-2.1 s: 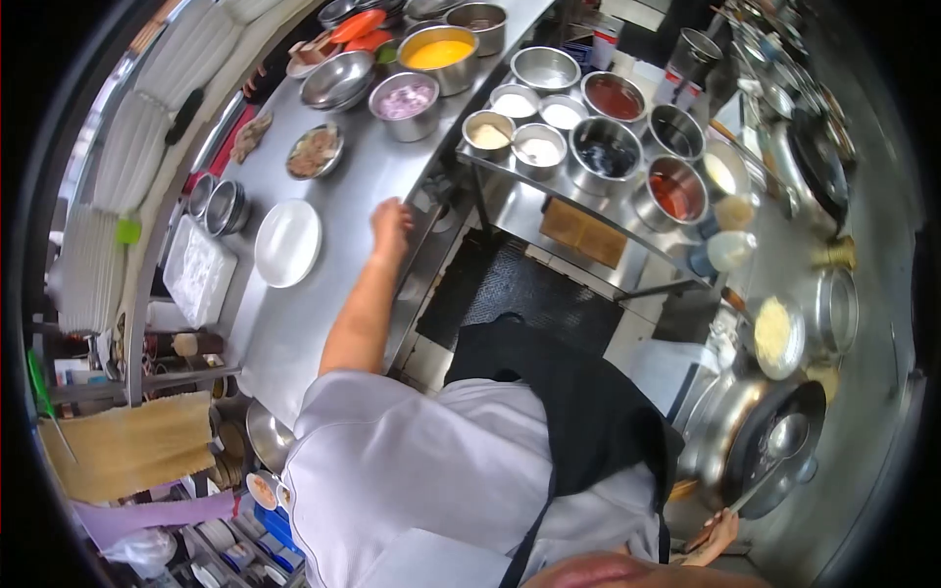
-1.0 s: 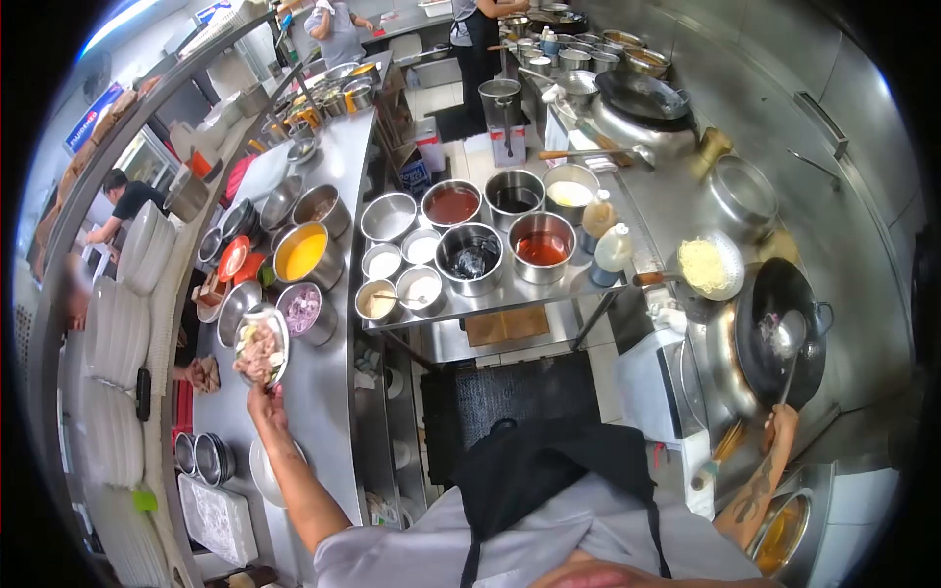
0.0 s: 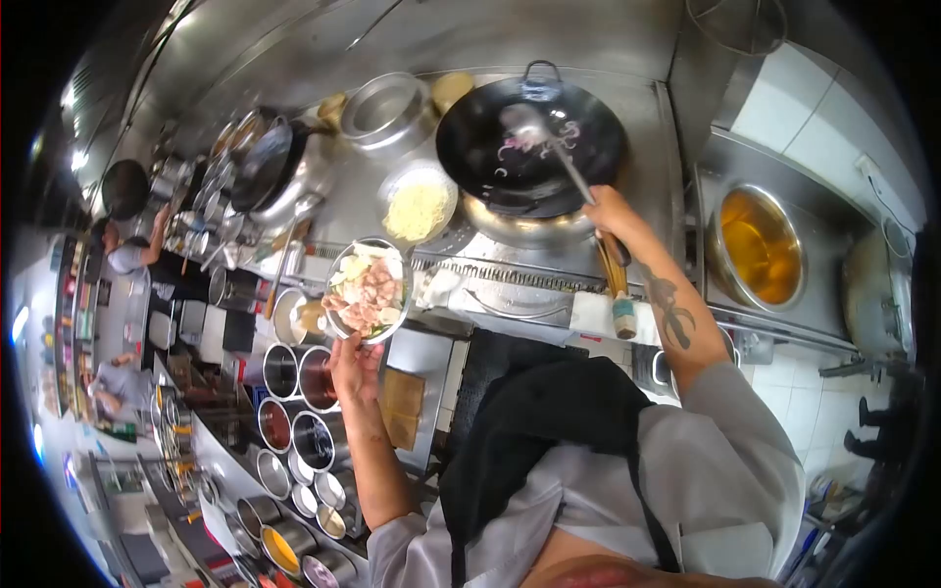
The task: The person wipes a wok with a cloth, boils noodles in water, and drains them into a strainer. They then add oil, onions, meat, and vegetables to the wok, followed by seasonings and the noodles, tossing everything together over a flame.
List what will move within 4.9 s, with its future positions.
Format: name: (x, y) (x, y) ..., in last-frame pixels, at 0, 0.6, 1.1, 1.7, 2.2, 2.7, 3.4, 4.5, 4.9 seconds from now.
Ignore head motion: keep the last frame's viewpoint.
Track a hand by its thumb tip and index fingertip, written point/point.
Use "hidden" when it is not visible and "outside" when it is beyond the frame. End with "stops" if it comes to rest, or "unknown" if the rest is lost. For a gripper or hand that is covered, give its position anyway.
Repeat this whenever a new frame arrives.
long-handled steel ladle: (566, 163) (572, 169) (570, 146) (529, 160) (340, 299) (328, 406) (315, 412) (573, 159) (588, 158)
small steel bowl: (368, 291) (440, 126) (480, 92) (421, 137) (304, 545) outside outside hidden hidden
sliced meat and vegetables: (365, 293) (446, 138) (533, 150) stops
left hand: (353, 335)/(351, 324) (424, 159)/(423, 162) (477, 125)/(477, 121) (437, 170)/(434, 171) (335, 540)/(334, 539) (381, 583)/(384, 570) (435, 519)/(440, 518) (439, 312)/(421, 291) (436, 275)/(429, 255)
right hand: (586, 209)/(588, 205) (594, 223)/(598, 223) (584, 204)/(579, 201) (574, 262)/(564, 241) (457, 354)/(433, 335) (381, 415)/(371, 402) (354, 419)/(351, 417) (595, 221)/(594, 214) (599, 222)/(608, 205)

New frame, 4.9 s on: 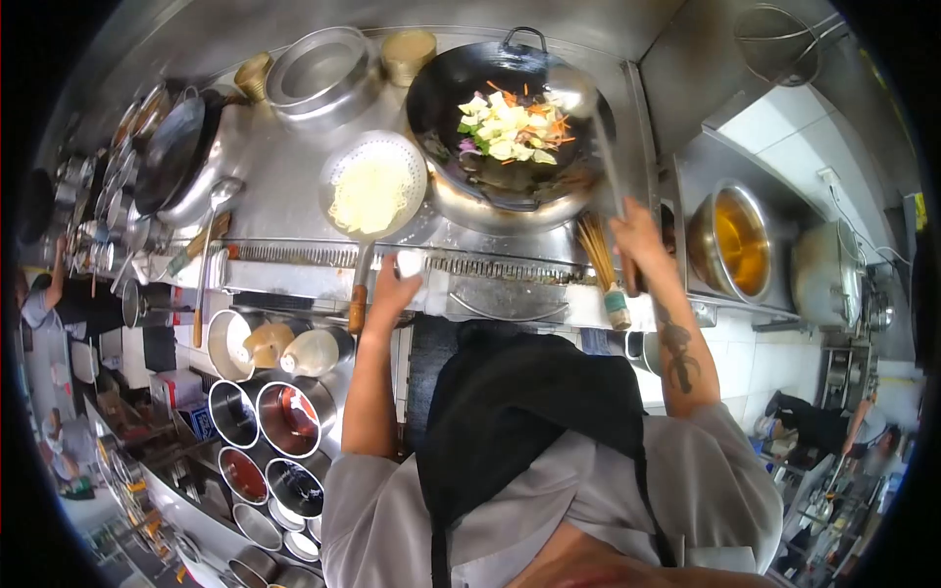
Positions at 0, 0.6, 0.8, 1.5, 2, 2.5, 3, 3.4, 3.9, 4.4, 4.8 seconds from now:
long-handled steel ladle: (604, 151) (534, 141) (557, 168) (594, 211) (614, 181) (598, 182) (639, 199) (740, 298) (678, 393) (680, 395) (706, 412)
black wok: (510, 123) (510, 123) (510, 119) (525, 134) (512, 166) (514, 141) (511, 120) stops
white cloth: (407, 266) (497, 209) (496, 206) (510, 219) (485, 294) (494, 230) (486, 199) (475, 198) (456, 303) (389, 320) (395, 294)
sliced meat and vegetables: (513, 126) (499, 130) (494, 147) (513, 111) (527, 86) (513, 126) (507, 128) (514, 120) stops
left hand: (418, 276)/(405, 252) (494, 179)/(511, 187) (507, 188)/(510, 190) (548, 232)/(551, 229) (504, 273)/(509, 278) (510, 224)/(512, 228) (501, 191)/(501, 191) (486, 180)/(492, 185) (498, 303)/(474, 291) (421, 318)/(404, 310) (418, 300)/(406, 287)
right hand: (615, 221)/(618, 202) (567, 213)/(565, 193) (618, 251)/(611, 215) (671, 292)/(653, 254) (673, 248)/(662, 216) (654, 236)/(647, 233) (673, 288)/(678, 255) (690, 396)/(706, 382) (651, 436)/(662, 428) (664, 427)/(661, 423) (693, 455)/(689, 445)

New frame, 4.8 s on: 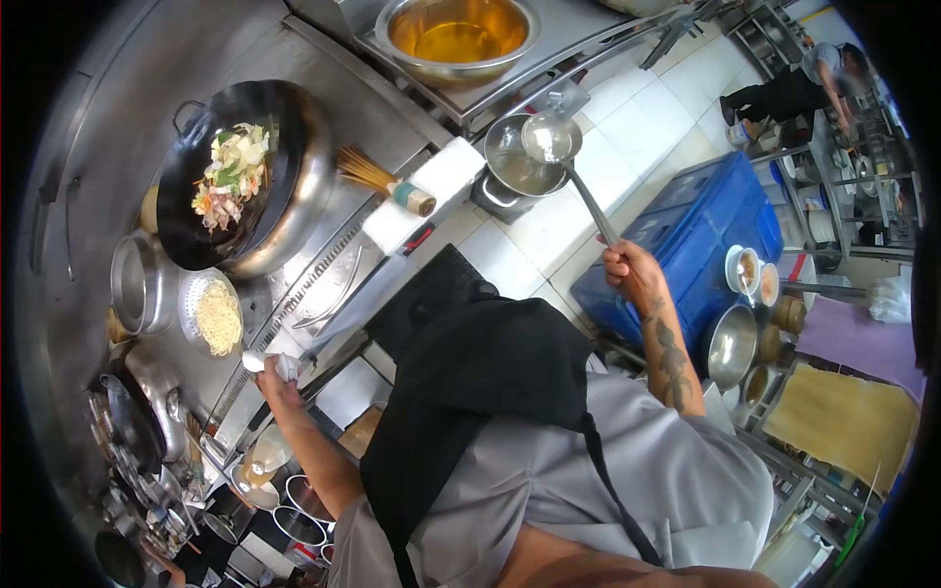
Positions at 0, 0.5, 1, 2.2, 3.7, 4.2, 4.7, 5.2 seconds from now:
long-handled steel ladle: (584, 193) (525, 206) (250, 175) (553, 206) (232, 150) (254, 181) (236, 219) (221, 288)
white cloth: (271, 365) (280, 340) (280, 340) (286, 348) stops
left hand: (275, 357)/(270, 353) (289, 348)/(268, 351) (291, 349)/(259, 347) (374, 345)/(368, 332) (327, 432)/(319, 423) (432, 495)/(425, 494) (466, 568)/(473, 568) (449, 573)/(449, 571)
right hand: (615, 247)/(603, 240) (617, 278)/(576, 263) (297, 213)/(297, 196) (555, 248)/(557, 247) (318, 217)/(300, 182) (320, 212)/(315, 195) (300, 241)/(300, 229) (279, 303)/(284, 298)

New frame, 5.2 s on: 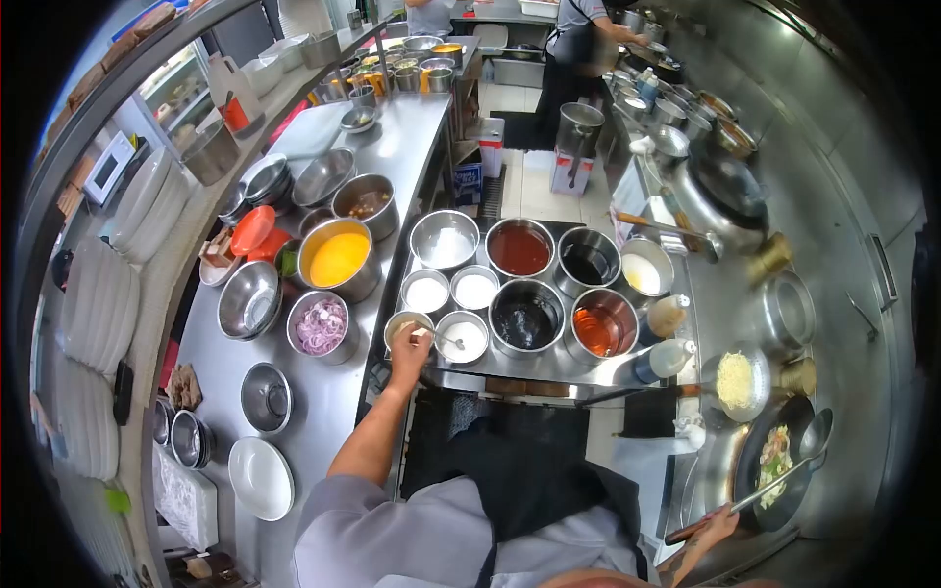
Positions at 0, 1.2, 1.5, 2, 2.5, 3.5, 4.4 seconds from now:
long-handled steel ladle: (769, 487) (788, 478) (794, 460) (792, 449) (763, 384) (513, 311) (562, 296)
small metal spoon: (444, 338) (432, 352) (417, 287) (421, 282) (420, 291) (392, 293) (408, 326)
left hand: (426, 333)/(424, 329) (437, 349)/(434, 348) (402, 288)/(402, 288) (414, 278)/(413, 278) (400, 286)/(399, 289) (375, 293)/(374, 294) (401, 325)/(399, 328)
right hand: (731, 503)/(728, 505) (754, 500)/(753, 503) (760, 486)/(759, 490) (749, 479)/(749, 480) (716, 438)/(724, 430) (554, 373)/(541, 370) (589, 390)/(579, 378)

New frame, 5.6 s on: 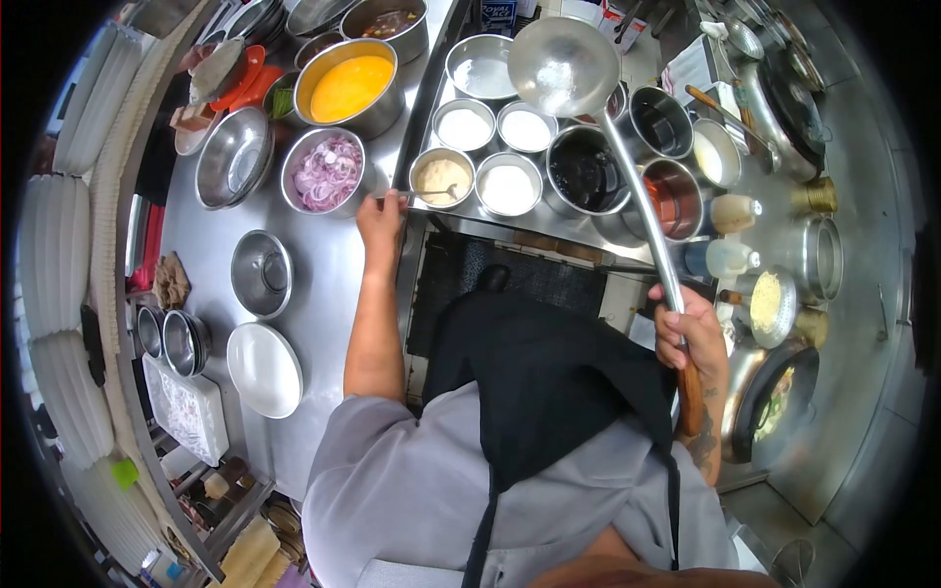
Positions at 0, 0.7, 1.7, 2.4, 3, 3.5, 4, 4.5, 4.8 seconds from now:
long-handled steel ladle: (635, 188) (608, 227) (668, 236) (657, 269) (640, 258) (648, 259) (646, 263) (725, 321) (819, 429)
small metal spoon: (432, 193) (453, 168) (489, 184) (475, 197) (474, 197) (475, 198) (479, 197) (476, 198) (484, 200)
left hand: (392, 190)/(396, 193) (438, 178)/(435, 177) (463, 177)/(466, 181) (478, 187)/(471, 186) (461, 181)/(455, 171) (462, 170)/(462, 159) (478, 188)/(476, 176) (580, 245)/(579, 233) (700, 317)/(705, 276)
right hand: (669, 314)/(654, 294) (646, 322)/(630, 306) (688, 342)/(672, 324) (665, 354)/(657, 339) (648, 337)/(643, 325) (656, 341)/(650, 330) (659, 349)/(649, 336) (720, 390)/(714, 377) (777, 483)/(781, 462)

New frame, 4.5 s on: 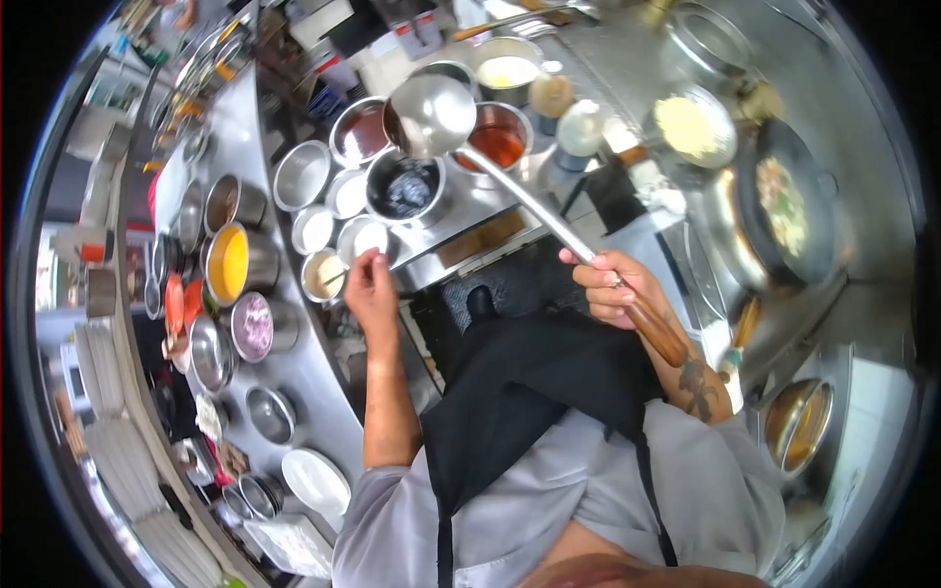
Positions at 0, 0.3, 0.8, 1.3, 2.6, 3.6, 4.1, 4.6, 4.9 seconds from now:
long-handled steel ladle: (526, 200) (790, 186) (820, 234) (813, 266) (831, 259) (829, 259) (816, 292) (821, 197) (691, 102)
translucent squeeze bottle of dark sauce: (578, 137) (578, 137) (578, 137) (577, 138) (727, 94) (775, 143) (732, 114) (576, 116) (580, 129)
left hand: (379, 258)/(377, 249) (552, 210)/(524, 174) (588, 177)/(547, 141) (606, 155)/(566, 122) (748, 127)/(741, 82) (777, 159)/(800, 140) (752, 142)/(737, 103) (600, 137)/(573, 103) (597, 145)/(566, 112)
right hand: (600, 260)/(572, 256) (793, 298)/(777, 269) (801, 281)/(804, 283) (814, 285)/(807, 276) (817, 286)/(815, 289) (808, 300)/(805, 296) (797, 332)/(806, 323) (801, 254)/(805, 241) (724, 187)/(710, 165)

